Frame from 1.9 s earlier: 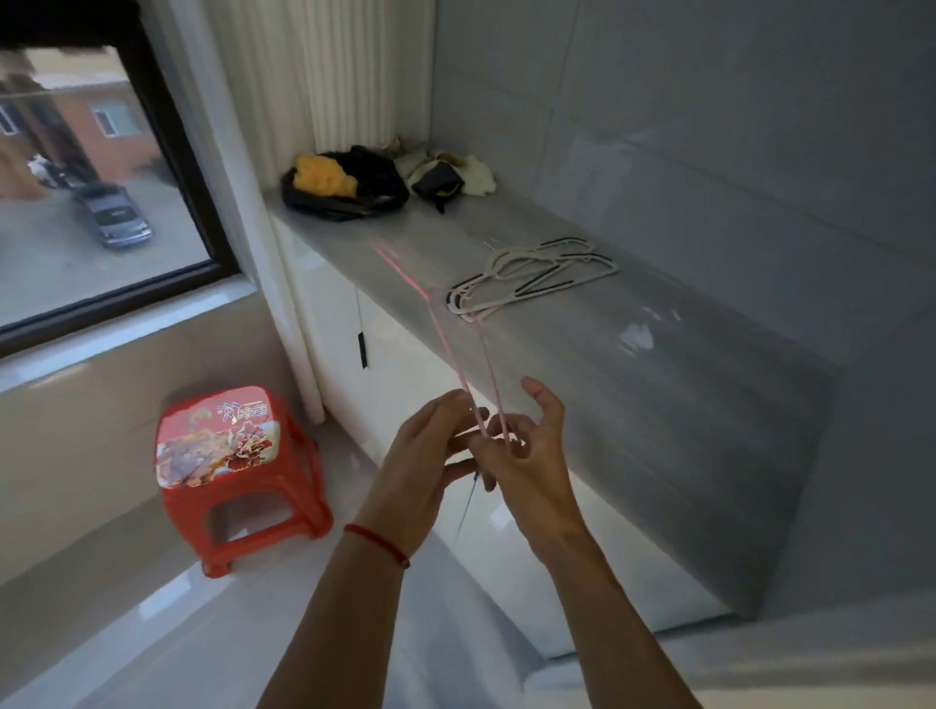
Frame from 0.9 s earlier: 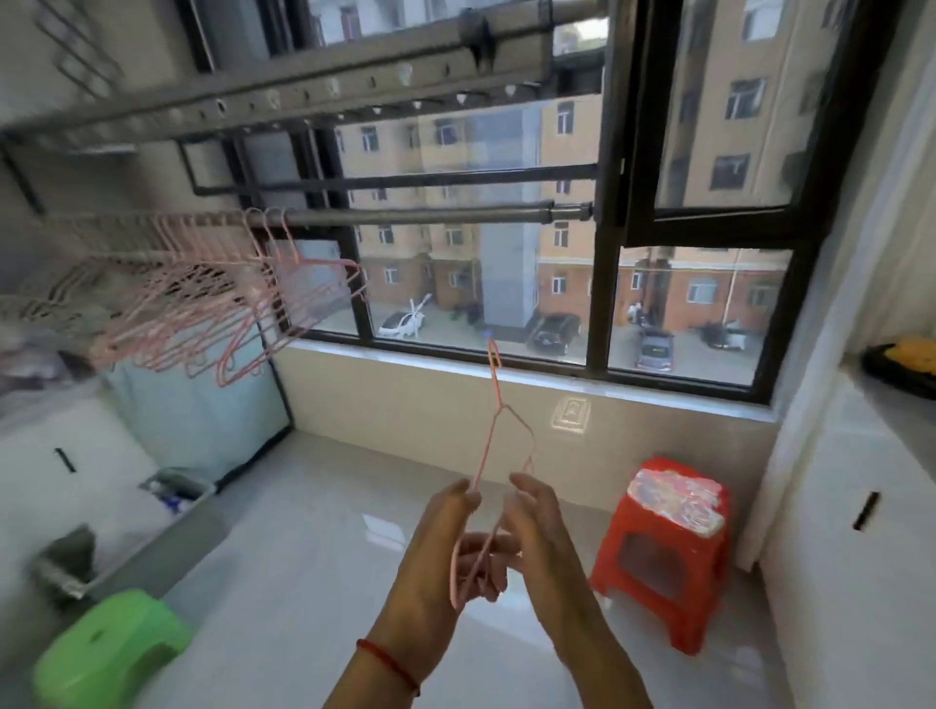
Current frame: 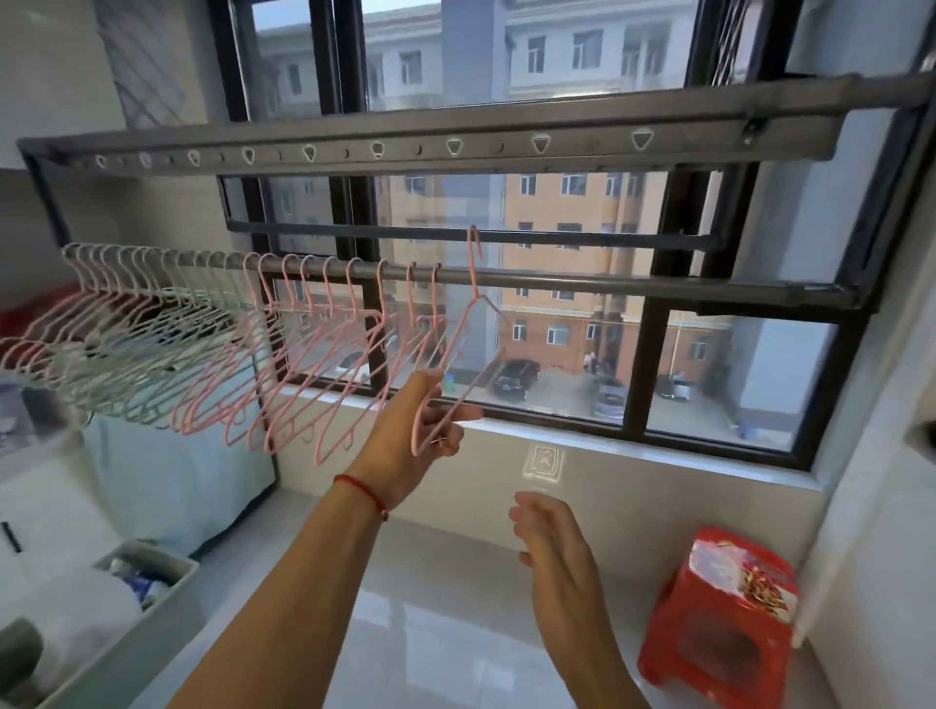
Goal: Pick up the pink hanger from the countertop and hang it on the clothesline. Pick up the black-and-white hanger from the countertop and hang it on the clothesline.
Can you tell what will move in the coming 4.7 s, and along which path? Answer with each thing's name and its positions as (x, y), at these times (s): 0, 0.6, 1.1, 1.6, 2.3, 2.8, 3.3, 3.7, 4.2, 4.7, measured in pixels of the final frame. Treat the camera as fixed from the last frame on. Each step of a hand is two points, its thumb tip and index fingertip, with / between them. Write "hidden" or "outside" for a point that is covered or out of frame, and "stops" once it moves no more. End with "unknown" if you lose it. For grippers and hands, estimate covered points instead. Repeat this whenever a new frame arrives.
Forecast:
pink hanger: (464, 355) (459, 368) (454, 380) stops
black-and-white hanger: outside outside outside outside outside outside outside outside outside (873, 604)
left hand: (442, 371)/(445, 395) (457, 424)/(443, 407) (849, 608)/(836, 570) outside outside outside outside outside outside (784, 588)/(783, 615)
right hand: (523, 504)/(510, 497) (561, 521)/(555, 502) (887, 610)/(881, 588) outside outside outside outside outside outside (846, 612)/(810, 563)

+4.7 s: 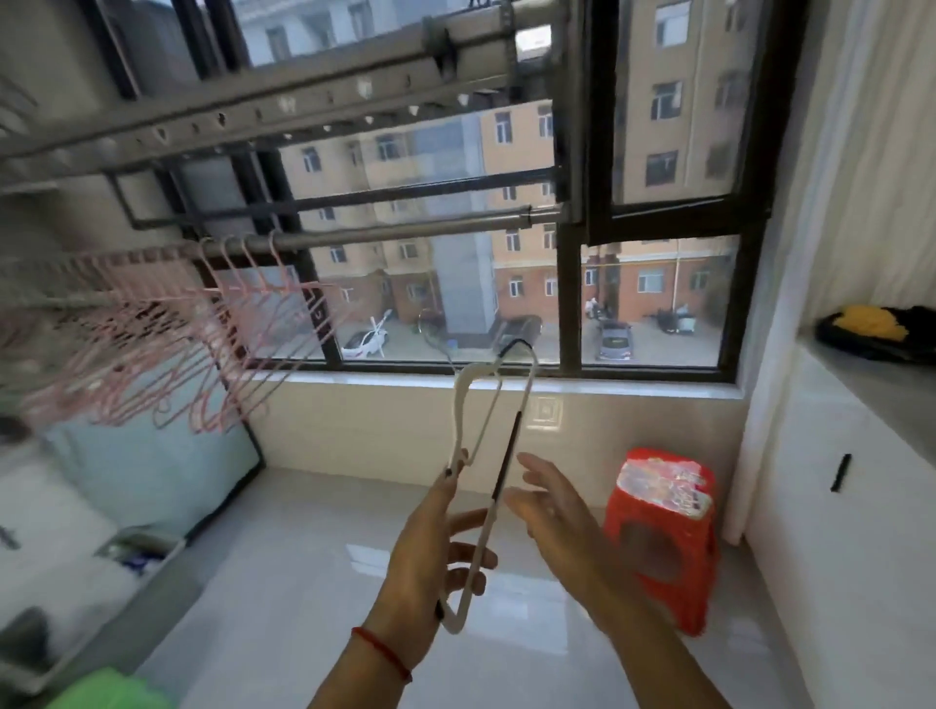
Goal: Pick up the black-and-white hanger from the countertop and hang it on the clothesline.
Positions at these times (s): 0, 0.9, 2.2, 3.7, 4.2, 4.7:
black-and-white hanger: (483, 468) (314, 336) hidden hidden (325, 340) (325, 340)
black-and-white hanger: outside outside outside (836, 444) (615, 491) (448, 467)
left hand: (451, 469)/(471, 492) (283, 331)/(301, 344) (904, 445)/(907, 429) (802, 462)/(803, 459) (636, 482)/(614, 496) (440, 473)/(445, 492)
right hand: (498, 481)/(509, 449) (334, 435)/(325, 416) outside (819, 470)/(825, 488) (616, 512)/(597, 527) (473, 504)/(465, 524)

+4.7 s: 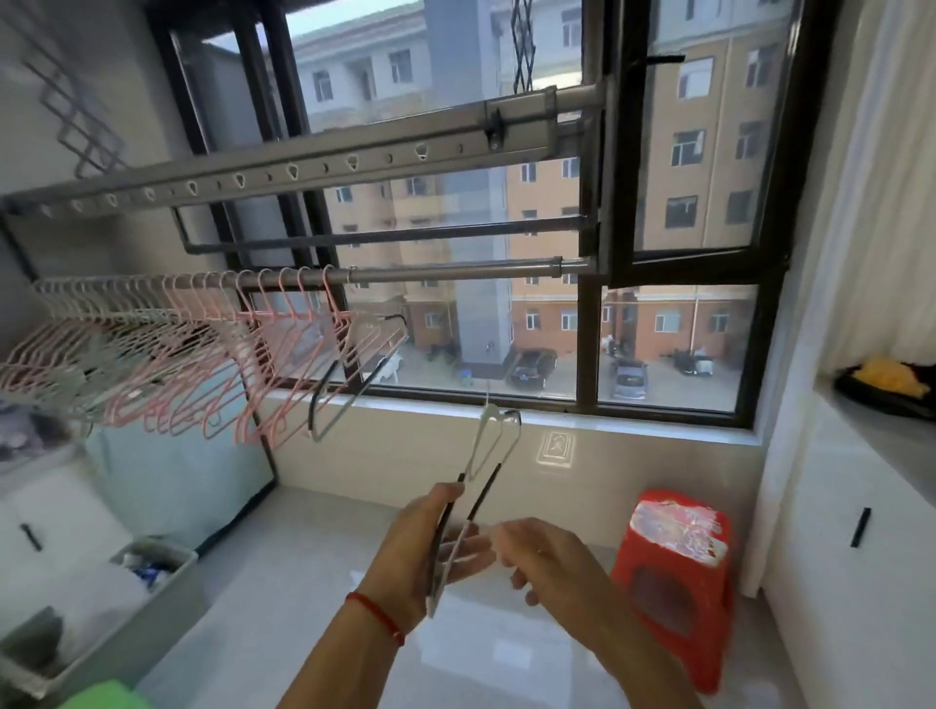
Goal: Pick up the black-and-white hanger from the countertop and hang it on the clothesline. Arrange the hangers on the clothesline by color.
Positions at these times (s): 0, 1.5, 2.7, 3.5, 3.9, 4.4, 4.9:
black-and-white hanger: (355, 365) (346, 367) (368, 353) (338, 362) (349, 335) (344, 335) (336, 367)
black-and-white hanger: (475, 490) (335, 354) (339, 358) (329, 357) (346, 332) (350, 334) (355, 368)
left hand: (470, 494)/(471, 513) (280, 390)/(286, 379) (335, 380)/(341, 356) (282, 358)/(285, 345) (285, 363)/(277, 370) (278, 364)/(267, 375) (246, 358)/(242, 360)
right hand: (499, 524)/(491, 544) (358, 360)/(365, 362) (357, 379)/(349, 395) (310, 349)/(324, 345) (297, 355)/(319, 352) (301, 360)/(320, 359) (244, 341)/(264, 336)

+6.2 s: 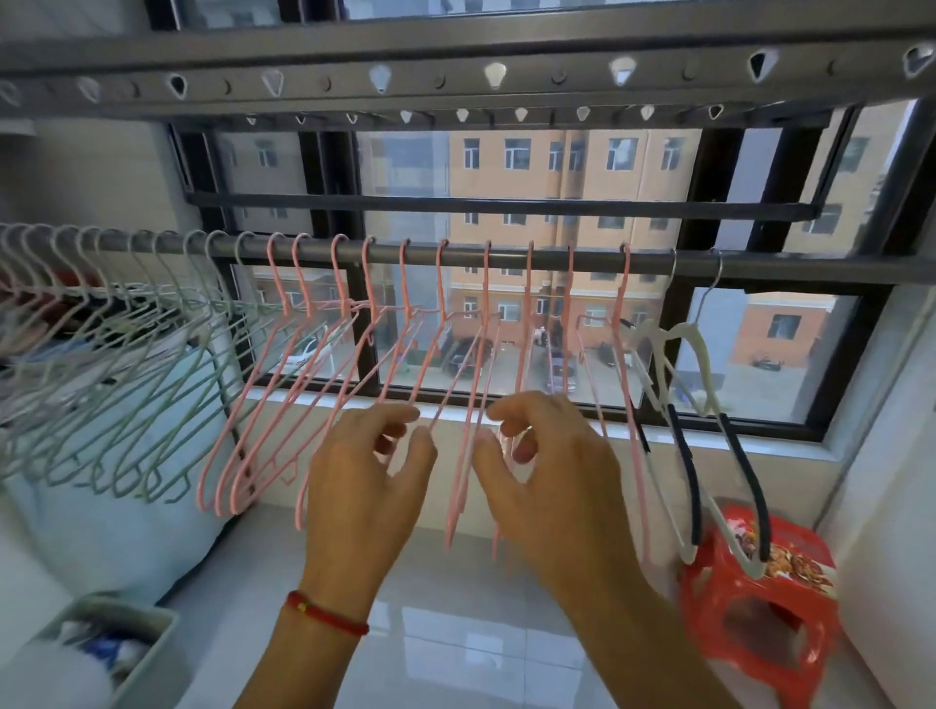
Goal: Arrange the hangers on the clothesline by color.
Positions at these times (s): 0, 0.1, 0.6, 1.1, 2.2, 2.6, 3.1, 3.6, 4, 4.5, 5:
left hand: (422, 427)/(416, 409) (393, 443)/(388, 420) (348, 477)/(331, 450) (358, 518)/(332, 511) (260, 495)/(245, 460) (275, 496)/(255, 492) (284, 499)/(269, 496) (288, 500)/(267, 498) (286, 500)/(269, 500) (210, 473)/(200, 457) (219, 481)/(206, 461)
right hand: (475, 428)/(482, 409) (435, 466)/(440, 437) (353, 462)/(384, 424) (363, 494)/(378, 501) (275, 506)/(325, 492) (291, 502)/(314, 522) (265, 490)/(299, 518) (291, 503)/(306, 513) (290, 507)/(307, 514) (199, 480)/(226, 472) (217, 475)/(242, 477)

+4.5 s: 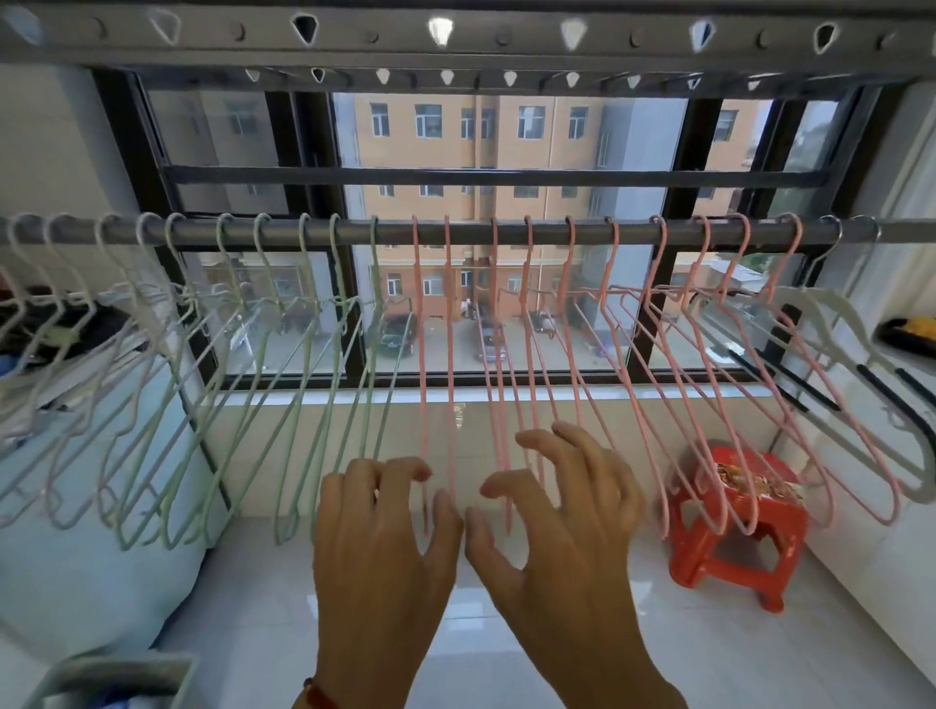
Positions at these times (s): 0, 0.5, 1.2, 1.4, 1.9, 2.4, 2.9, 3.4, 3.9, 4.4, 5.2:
left hand: (440, 498)/(423, 482) (436, 505)/(405, 485) (416, 513)/(400, 515) (412, 513)/(396, 513) (416, 511)/(397, 515) (320, 507)/(301, 480) (321, 523)/(299, 520) (317, 532)/(297, 528) (269, 520)/(265, 489) (225, 520)/(206, 475) (247, 534)/(225, 519)
right hand: (472, 509)/(484, 494) (440, 499)/(464, 496) (454, 485)/(469, 509) (453, 486)/(466, 505) (445, 486)/(463, 500) (362, 521)/(383, 486) (343, 508)/(377, 505) (366, 504)/(383, 511) (327, 496)/(355, 460) (261, 503)/(307, 470) (277, 502)/(302, 502)

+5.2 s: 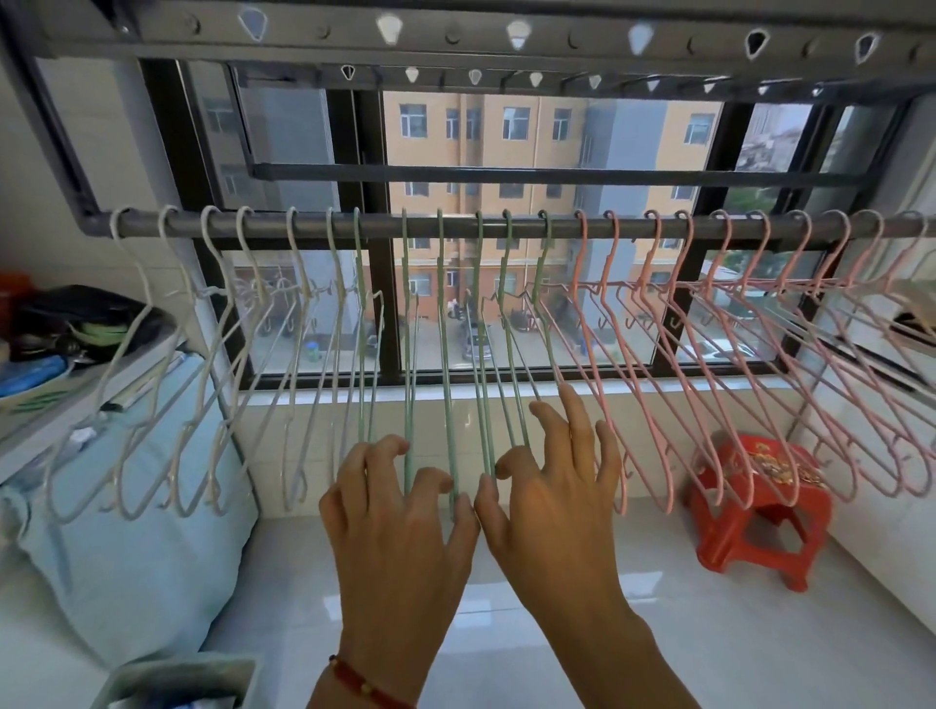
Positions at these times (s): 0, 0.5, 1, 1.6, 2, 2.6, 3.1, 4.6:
left hand: (459, 513)/(437, 500) (456, 515)/(437, 501) (364, 489)/(346, 458) (361, 504)/(337, 476) (361, 500)/(340, 474) (354, 496)/(333, 470) (217, 482)/(216, 452) (170, 490)/(156, 493)
right hand: (488, 482)/(509, 482) (491, 481)/(509, 478) (399, 481)/(413, 444) (378, 482)/(393, 450) (393, 487)/(402, 456) (391, 470)/(400, 446) (289, 486)/(298, 436) (230, 513)/(229, 450)

